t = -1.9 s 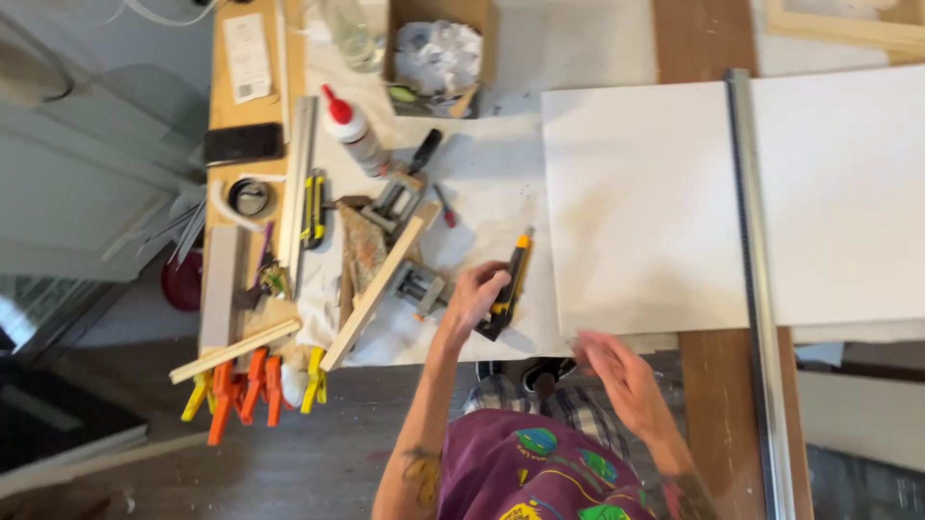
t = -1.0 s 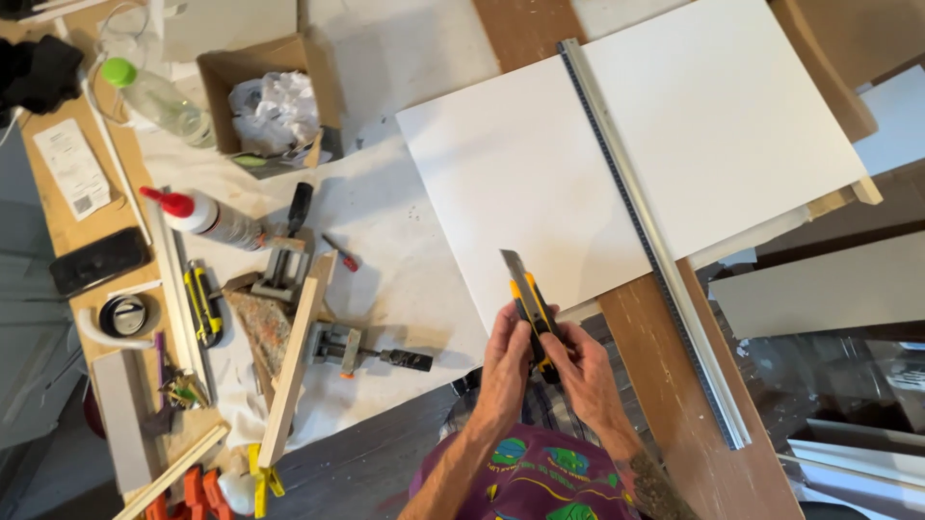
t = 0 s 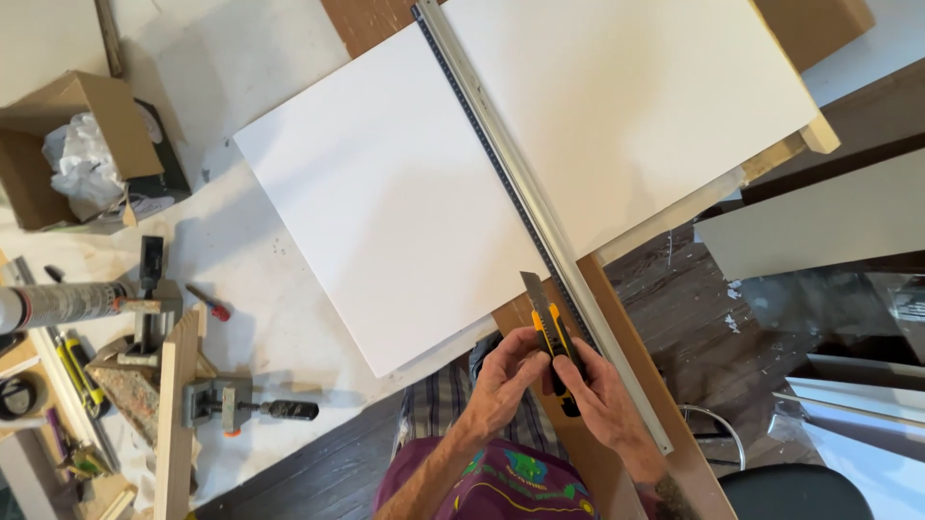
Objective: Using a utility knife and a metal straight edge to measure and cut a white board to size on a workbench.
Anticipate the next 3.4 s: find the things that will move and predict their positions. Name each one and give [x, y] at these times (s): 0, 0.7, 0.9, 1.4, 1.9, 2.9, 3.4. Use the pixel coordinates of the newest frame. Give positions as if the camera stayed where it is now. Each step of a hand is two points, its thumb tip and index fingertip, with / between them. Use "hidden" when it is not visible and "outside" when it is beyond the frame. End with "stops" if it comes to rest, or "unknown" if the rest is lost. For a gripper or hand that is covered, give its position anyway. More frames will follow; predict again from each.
yellow and black utility knife: [554, 341] [593, 333] [587, 332] [554, 346] [540, 335] stops
metal straight edge: [539, 224] [511, 171] [501, 166] [449, 170] [442, 161] [446, 166] [456, 183]
left hand: [543, 355]/[554, 339] [444, 168]/[425, 136] [444, 169]/[424, 136] [441, 114]/[402, 65] [436, 114]/[399, 70] stops
right hand: [557, 360]/[543, 370] [575, 333]/[589, 345] [567, 334]/[584, 342] [533, 350]/[554, 347] [524, 328]/[538, 336] stops

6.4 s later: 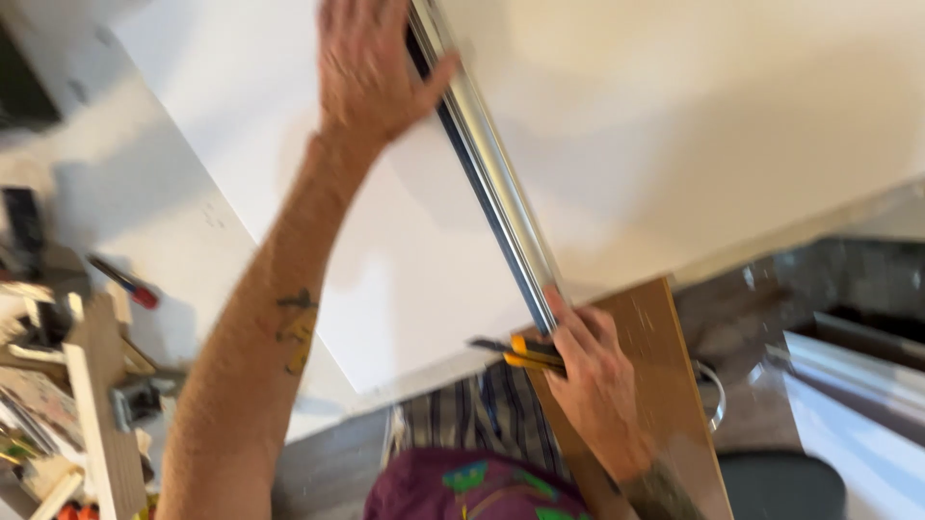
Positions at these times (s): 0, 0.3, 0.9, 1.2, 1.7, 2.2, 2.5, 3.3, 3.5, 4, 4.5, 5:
yellow and black utility knife: [529, 354] [531, 357] [532, 359] [526, 356] [544, 359] [596, 334] [590, 337] [594, 285] [483, 32] outside outside outside
metal straight edge: [488, 166] [473, 158] [479, 169] [484, 174] [496, 205] [505, 221] [507, 220] [507, 223] [490, 188] [475, 146] [477, 152] [483, 154]
left hand: [465, 58]/outside [474, 124]/outside [467, 138]/outside [465, 142]/[431, 37] [500, 209]/[435, 39] [499, 206]/[440, 62] [502, 205]/[439, 65] [497, 203]/[435, 35] [500, 206]/[443, 43] [506, 201]/[443, 45] stops
right hand: [548, 362]/[561, 358] [545, 357]/[557, 357] [542, 350]/[553, 360] [536, 350]/[552, 357] [530, 360]/[555, 358] [592, 362]/[610, 318] [586, 361]/[600, 318] [581, 309]/[595, 258] [480, 76]/[491, 12] outside outside outside

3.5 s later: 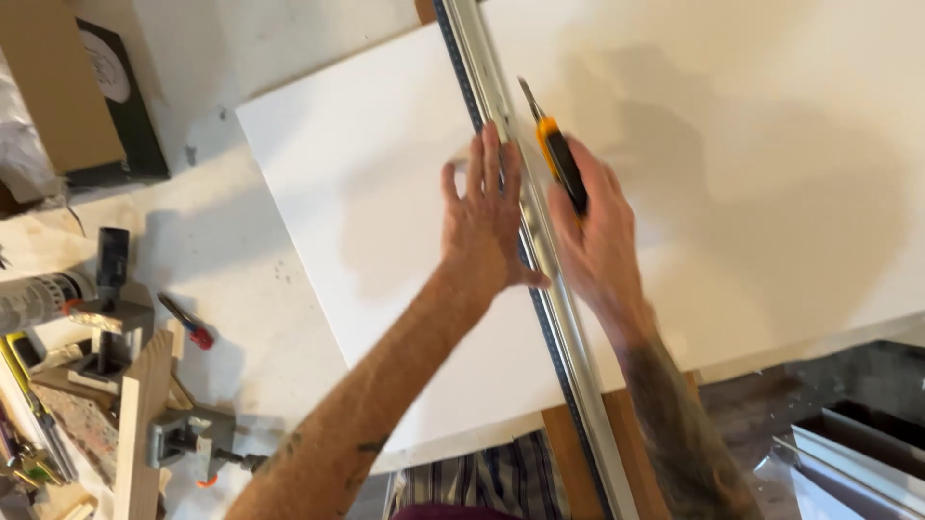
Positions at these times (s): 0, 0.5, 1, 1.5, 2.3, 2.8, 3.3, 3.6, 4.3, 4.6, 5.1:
yellow and black utility knife: [559, 156] [512, 72] [518, 73] [516, 57] [497, 32] [497, 40] [497, 53] [497, 57] [505, 80] [516, 114] [535, 167]
metal straight edge: [541, 274] [531, 237] [533, 242] [538, 245] [541, 253] [545, 253] [545, 259] [543, 259] [545, 269] [548, 272] [547, 279]
right hand: [553, 190]/[567, 141] [508, 101]/[523, 54] [515, 104]/[527, 56] [516, 91]/[521, 28] [508, 111]/[502, 21] [510, 112]/[500, 30] [515, 114]/[502, 38] [515, 115]/[504, 43] [520, 135]/[511, 62] [524, 160]/[521, 95] [545, 217]/[543, 151]

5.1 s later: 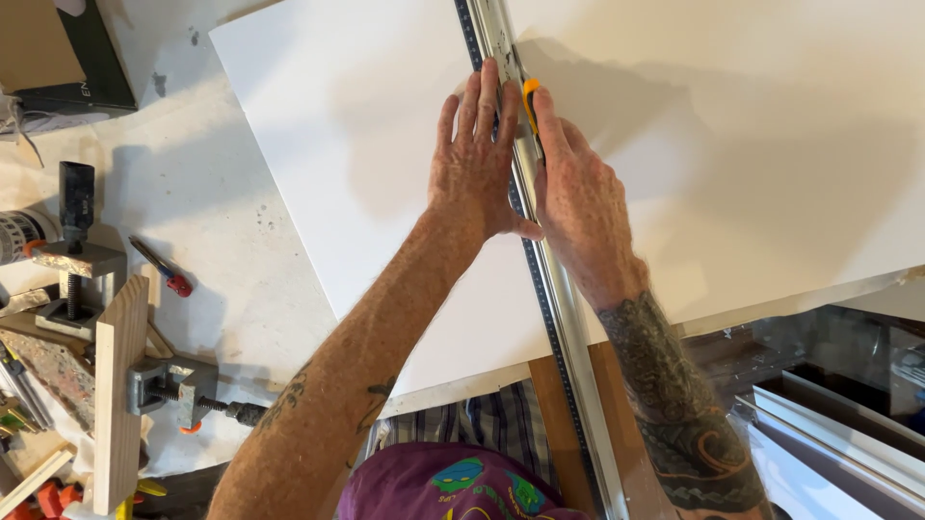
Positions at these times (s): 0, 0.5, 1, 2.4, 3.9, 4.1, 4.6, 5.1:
yellow and black utility knife: [532, 107] [550, 165] [558, 203] [607, 402] [517, 32] [528, 72] [562, 187] [594, 315]
right hand: [540, 162]/[541, 89] [550, 221]/[558, 153] [556, 257]/[569, 197] [618, 460]/[618, 409] [531, 87]/[519, 6] [537, 129]/[537, 51] [563, 243]/[571, 179] [602, 380]/[603, 322]

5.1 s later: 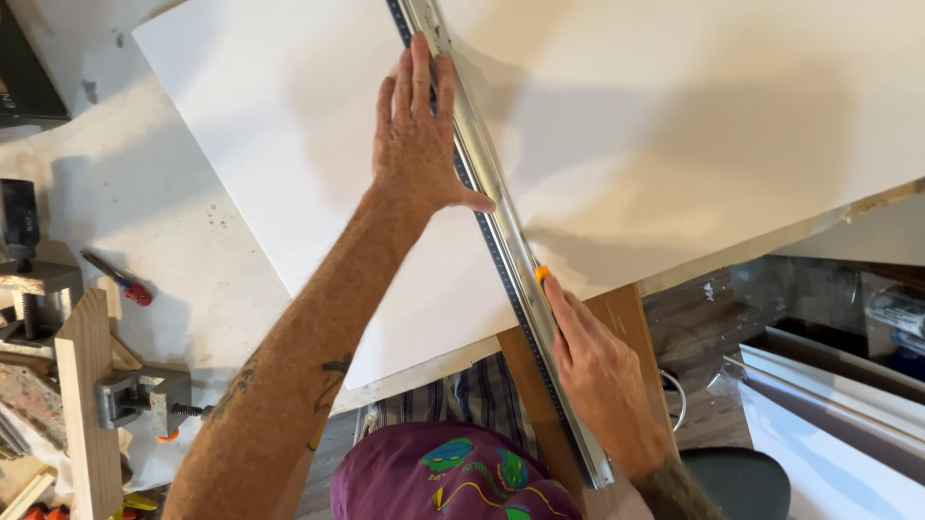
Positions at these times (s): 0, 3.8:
yellow and black utility knife: [543, 277] outside
large white board: [600, 137] [735, 71]
right hand: [558, 340]/[551, 282] [895, 151]/[894, 153]

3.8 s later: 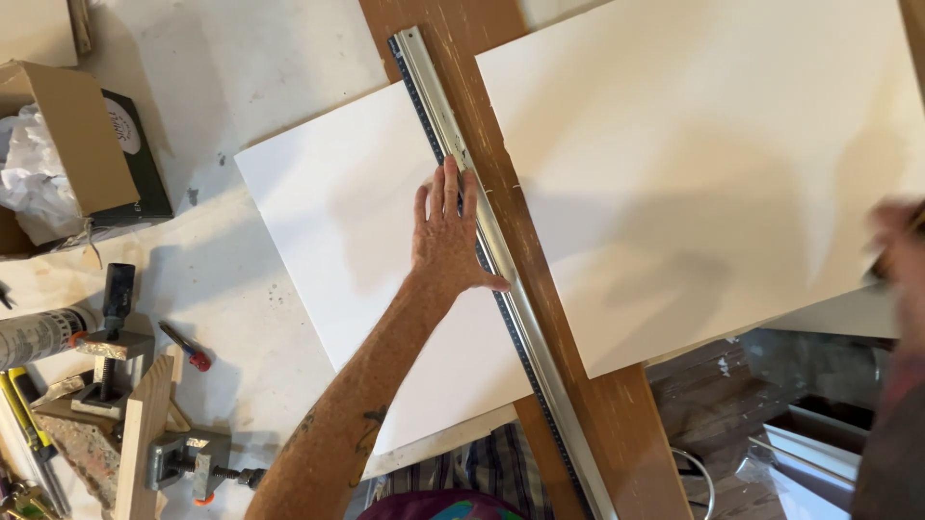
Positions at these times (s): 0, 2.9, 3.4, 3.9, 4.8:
yellow and black utility knife: [893, 254] hidden hidden hidden outside
metal straight edge: [500, 274] hidden hidden hidden [598, 299]
large white board: [708, 173] outside outside outside hidden
small white board piece: [379, 267] [379, 267] [422, 287] [440, 283] [425, 283]
left hand: [510, 291]/[469, 173] outside [365, 155]/[344, 110] [266, 172]/[256, 162] [279, 351]/[268, 338]

